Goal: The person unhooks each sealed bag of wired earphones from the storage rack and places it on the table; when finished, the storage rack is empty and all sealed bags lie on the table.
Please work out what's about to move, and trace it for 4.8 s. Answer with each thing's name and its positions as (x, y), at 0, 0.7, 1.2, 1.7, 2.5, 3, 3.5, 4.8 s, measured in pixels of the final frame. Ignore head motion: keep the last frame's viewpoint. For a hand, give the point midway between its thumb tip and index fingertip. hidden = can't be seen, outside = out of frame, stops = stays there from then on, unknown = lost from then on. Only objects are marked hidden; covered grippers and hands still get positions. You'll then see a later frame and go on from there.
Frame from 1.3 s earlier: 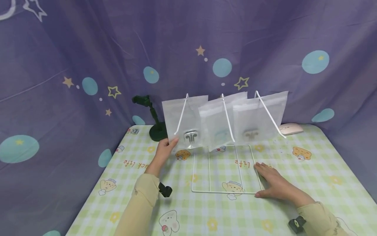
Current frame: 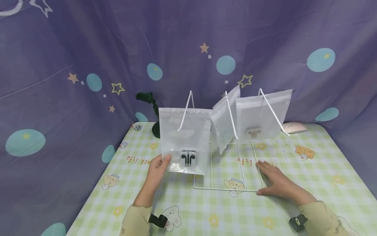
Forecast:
sealed bag with black earphones: (185, 141) (180, 157) (168, 158) (135, 146) (166, 155) (174, 161) stops
left hand: (167, 156) (160, 170) (152, 173) (130, 167) (150, 167) (157, 170) (158, 170) (179, 152)

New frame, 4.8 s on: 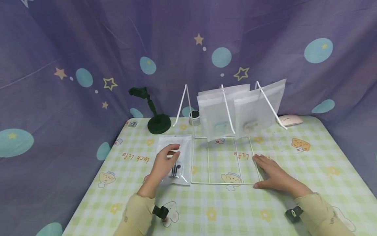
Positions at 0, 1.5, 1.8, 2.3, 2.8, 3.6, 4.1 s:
sealed bag with teal earphones: (217, 117) (218, 118) (218, 119) (222, 121) (225, 128) (228, 142) (229, 153)
left hand: (175, 149) (210, 133) (211, 135) (209, 139) (206, 146) (203, 160) (199, 172)

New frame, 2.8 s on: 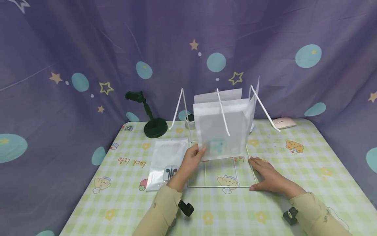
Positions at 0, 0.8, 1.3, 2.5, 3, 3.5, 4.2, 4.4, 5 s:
sealed bag with teal earphones: (221, 130) (223, 145) (225, 156) (122, 134) (120, 143) (122, 158) (128, 166) stops
left hand: (202, 148) (199, 163) (195, 175) (116, 158) (105, 163) (103, 168) (107, 171) (108, 171) (111, 166)

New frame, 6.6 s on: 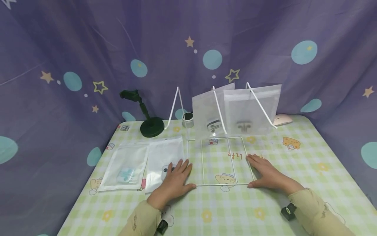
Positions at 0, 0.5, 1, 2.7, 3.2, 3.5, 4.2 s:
sealed bag with white earphones: (251, 111) (251, 111) (251, 111) (253, 117) (256, 124) (260, 129) (270, 142)

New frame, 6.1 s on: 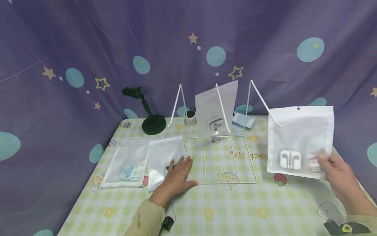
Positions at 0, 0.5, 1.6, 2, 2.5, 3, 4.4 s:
sealed bag with white earphones: (300, 142) (282, 154) (280, 156) stops
right hand: (310, 153) (296, 160) (298, 162) (289, 153) (266, 141) (245, 132) (224, 123)

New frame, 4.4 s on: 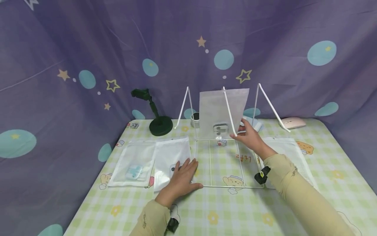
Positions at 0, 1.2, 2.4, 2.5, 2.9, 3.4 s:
sealed bag with sideways black earphones: (223, 114) (227, 120) (229, 131) (230, 132) (234, 139) hidden
right hand: (231, 126) (243, 139) (246, 151) (251, 155) (258, 163) unknown

